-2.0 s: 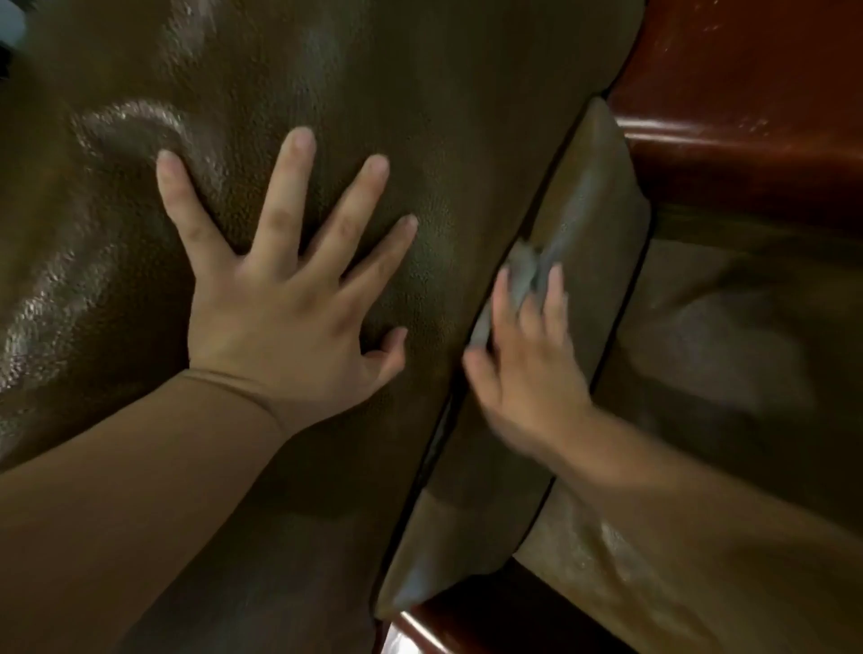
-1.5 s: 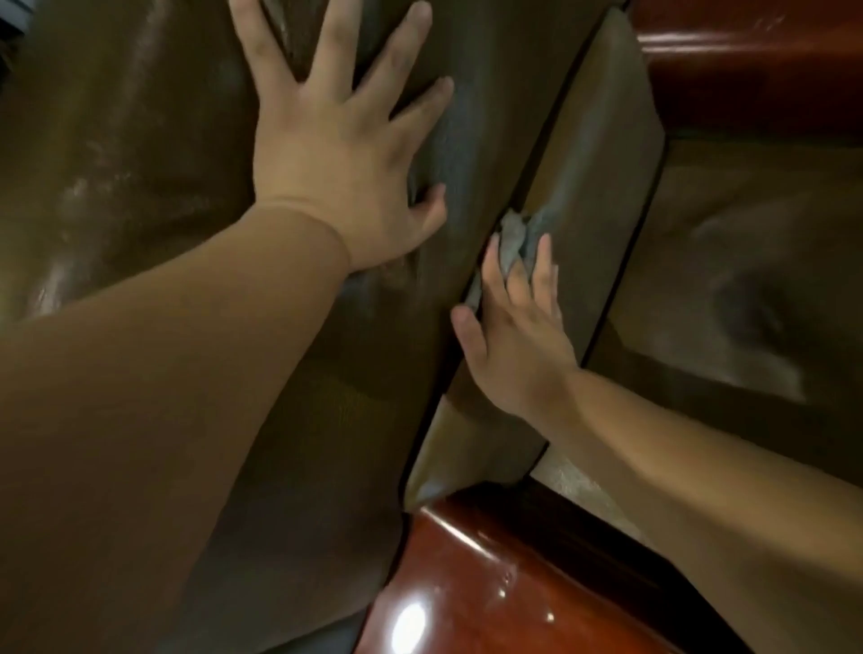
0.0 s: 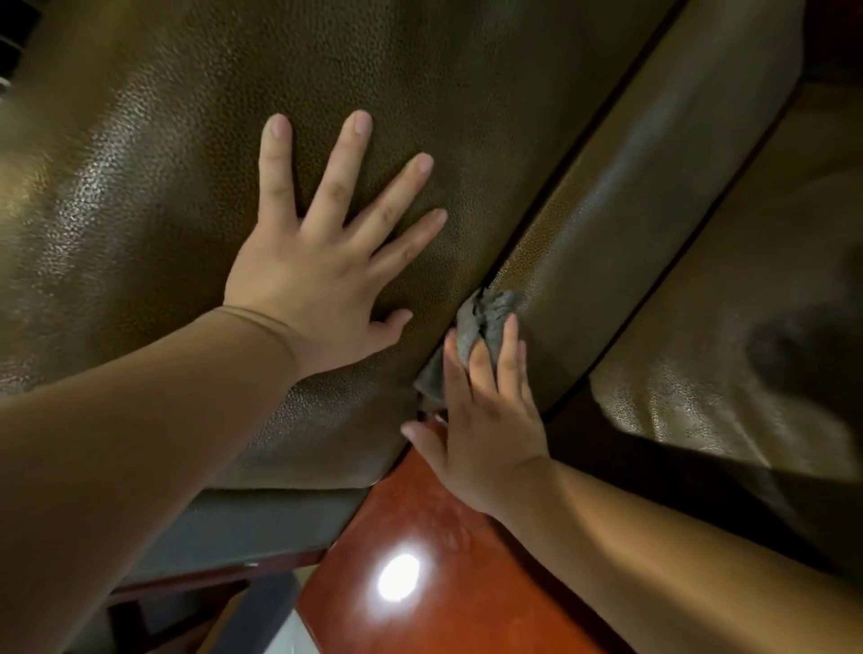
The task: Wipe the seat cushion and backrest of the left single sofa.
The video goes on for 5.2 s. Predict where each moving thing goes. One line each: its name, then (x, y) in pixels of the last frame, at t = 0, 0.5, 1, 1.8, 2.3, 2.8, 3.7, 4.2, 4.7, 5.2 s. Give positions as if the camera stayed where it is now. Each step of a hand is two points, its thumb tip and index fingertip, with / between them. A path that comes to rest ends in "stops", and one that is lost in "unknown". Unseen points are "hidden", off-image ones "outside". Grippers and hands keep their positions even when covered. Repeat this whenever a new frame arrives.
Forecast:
gray cleaning cloth: (472, 337) (471, 329) (550, 243) (652, 144) outside (805, 7) (790, 90) (721, 162) (685, 180) (721, 131)
left hand: (408, 307)/(442, 199) (408, 302)/(441, 197) (416, 303)/(445, 200) (629, 165)/(652, 87) (631, 205)/(650, 109) (629, 221)/(658, 136) (633, 216)/(662, 128) (648, 209)/(667, 118) (671, 208)/(663, 105) (671, 211)/(663, 107)
right hand: (411, 408)/(458, 330) (430, 402)/(465, 314) (482, 298)/(542, 231) (618, 190)/(634, 134) outside (777, 25)/outside (763, 89)/(791, 79) (676, 198)/(717, 145) (662, 221)/(680, 163) (679, 168)/(701, 120)

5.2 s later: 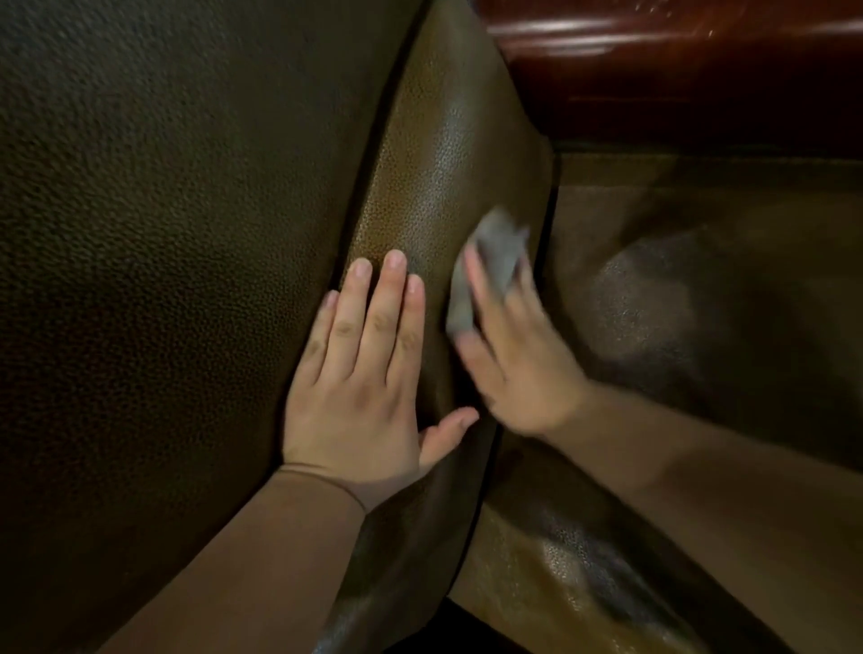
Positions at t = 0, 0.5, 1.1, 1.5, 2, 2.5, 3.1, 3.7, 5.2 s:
gray cleaning cloth: (488, 263) (545, 211) (511, 310) (473, 297) (479, 421) (452, 571) (416, 586) (394, 639) (408, 623)
left hand: (465, 385)/(404, 273) (464, 386)/(405, 274) (462, 385)/(405, 272) (382, 537)/(334, 443) outside/(304, 609) outside/(305, 612) outside/(294, 624) outside outside
right hand: (460, 318)/(466, 249) (520, 220)/(539, 191) (468, 338)/(501, 282) (440, 332)/(459, 266) (432, 450)/(483, 397) (400, 561)/(459, 505) (365, 568)/(426, 544) outside/(390, 573) (413, 641)/(438, 627)

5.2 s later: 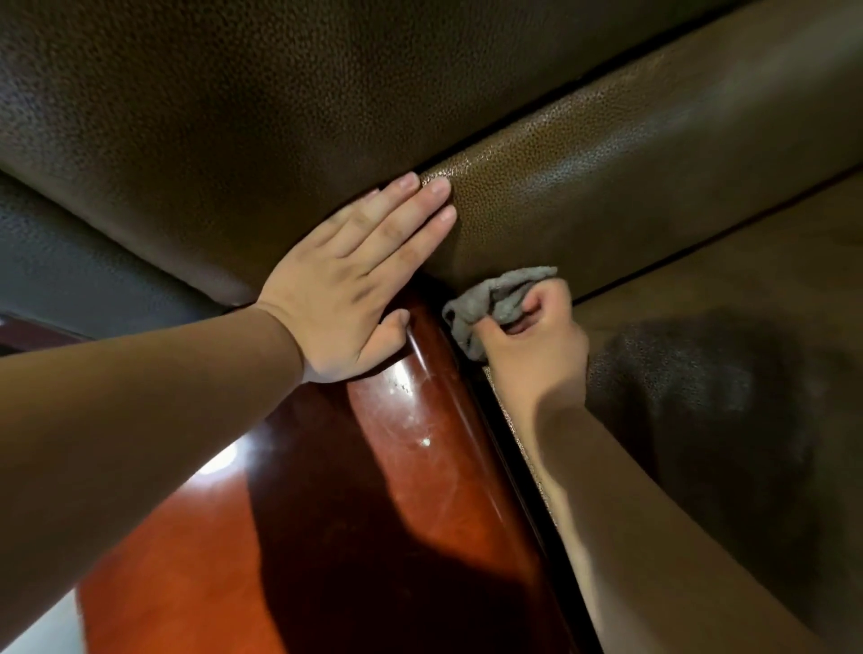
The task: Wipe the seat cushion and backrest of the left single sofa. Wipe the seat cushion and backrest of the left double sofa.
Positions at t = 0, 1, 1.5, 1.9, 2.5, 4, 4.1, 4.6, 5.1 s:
gray cleaning cloth: (494, 305) (529, 250) (583, 205) (473, 295) (683, 492) hidden hidden hidden hidden
left hand: (404, 304)/(434, 201) (402, 303)/(435, 199) (401, 306)/(437, 202) (402, 308)/(436, 203) outside/(422, 424) unknown
right hand: (479, 320)/(516, 324) (538, 264)/(545, 257) (595, 226)/(608, 199) (477, 313)/(486, 303) (677, 561)/(707, 496) unknown

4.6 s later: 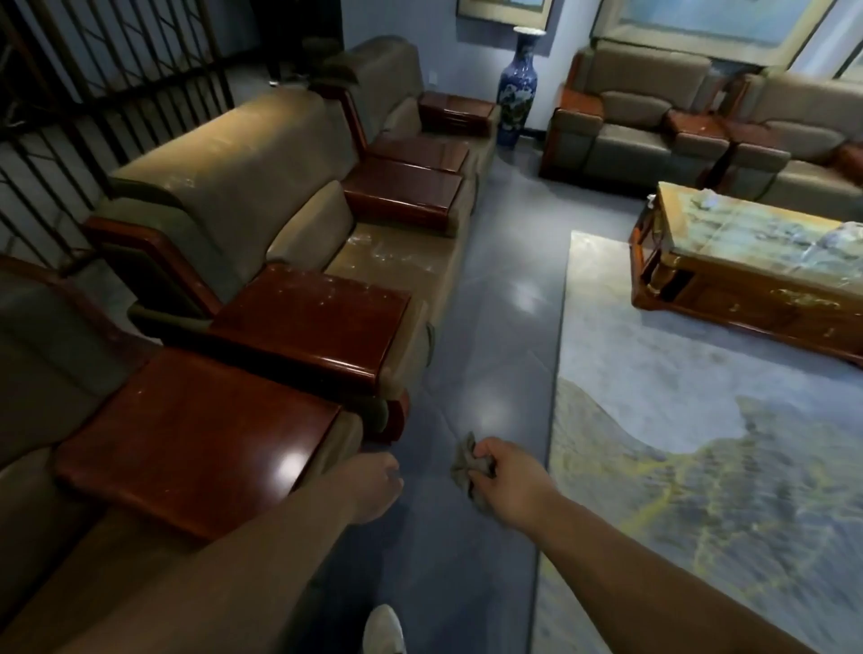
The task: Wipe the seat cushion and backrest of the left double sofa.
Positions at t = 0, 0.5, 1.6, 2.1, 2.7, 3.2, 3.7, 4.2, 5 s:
gray cleaning cloth: (469, 469) (478, 358) (461, 236) (436, 259) (418, 299) (406, 287) (424, 302) (422, 297) (423, 304)
left hand: (394, 476)/(391, 470) (417, 368)/(413, 365) (405, 272)/(395, 279) (407, 282)/(390, 286) (396, 290)/(373, 288) stops
right hand: (476, 476)/(475, 462) (481, 358)/(479, 355) (462, 239)/(462, 236) (434, 259)/(439, 257) (426, 300)/(412, 293) (418, 304)/(404, 295) (431, 305)/(421, 306) (427, 311)/(412, 302) (430, 313)/(411, 308)

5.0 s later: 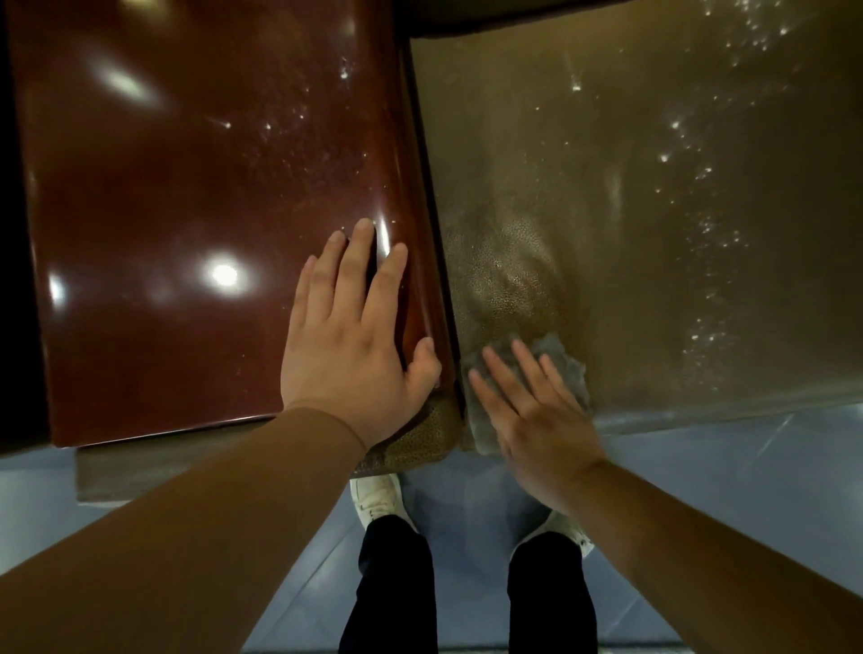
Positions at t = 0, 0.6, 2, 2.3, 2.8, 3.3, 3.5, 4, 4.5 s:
gray cleaning cloth: (523, 388) (520, 355) (520, 337) (494, 246) (484, 226) (474, 161) (484, 96) (480, 104) (473, 79)
left hand: (421, 333)/(386, 243) (420, 335)/(386, 245) (421, 343)/(389, 251) (400, 269)/(366, 194) (388, 91)/(341, 13) (389, 98)/(344, 18) (389, 101)/(344, 21) (387, 104)/(345, 16) outside
right hand: (504, 422)/(484, 363) (485, 393)/(465, 339) (488, 390)/(464, 332) (455, 279)/(442, 236) (463, 271)/(442, 239) (458, 209)/(431, 172) (436, 122)/(441, 76) (436, 130)/(437, 86) (433, 113)/(426, 54)

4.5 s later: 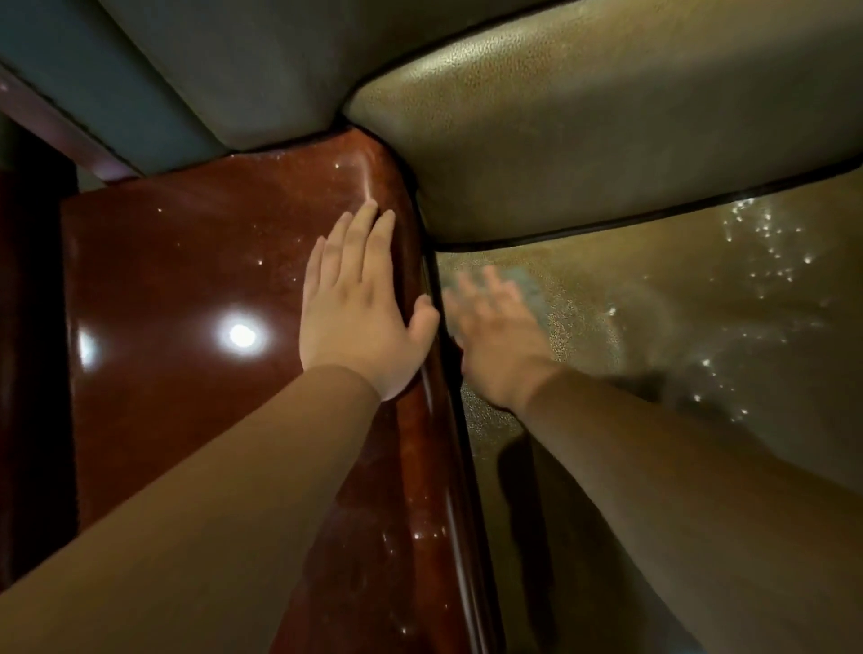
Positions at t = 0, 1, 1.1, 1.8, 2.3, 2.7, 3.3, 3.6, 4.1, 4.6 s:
gray cleaning cloth: (499, 305) (507, 279) (565, 273) (494, 344) (517, 355) (529, 401) (591, 403) (561, 485) (589, 507) (639, 516)
left hand: (424, 294)/(383, 214) (419, 295)/(381, 219) (419, 295)/(382, 221) (417, 292)/(381, 217) (413, 291)/(382, 218) (416, 290)/(382, 216) (434, 337)/(408, 263) (475, 471)/(464, 409) (473, 465)/(462, 424) (473, 460)/(458, 426)
right hand: (461, 336)/(453, 279) (474, 303)/(472, 259) (524, 282)/(540, 244) (455, 386)/(448, 345) (497, 401)/(474, 350) (499, 443)/(486, 383) (564, 434)/(554, 377) (524, 519)/(512, 457) (559, 536)/(540, 475) (610, 555)/(589, 495)

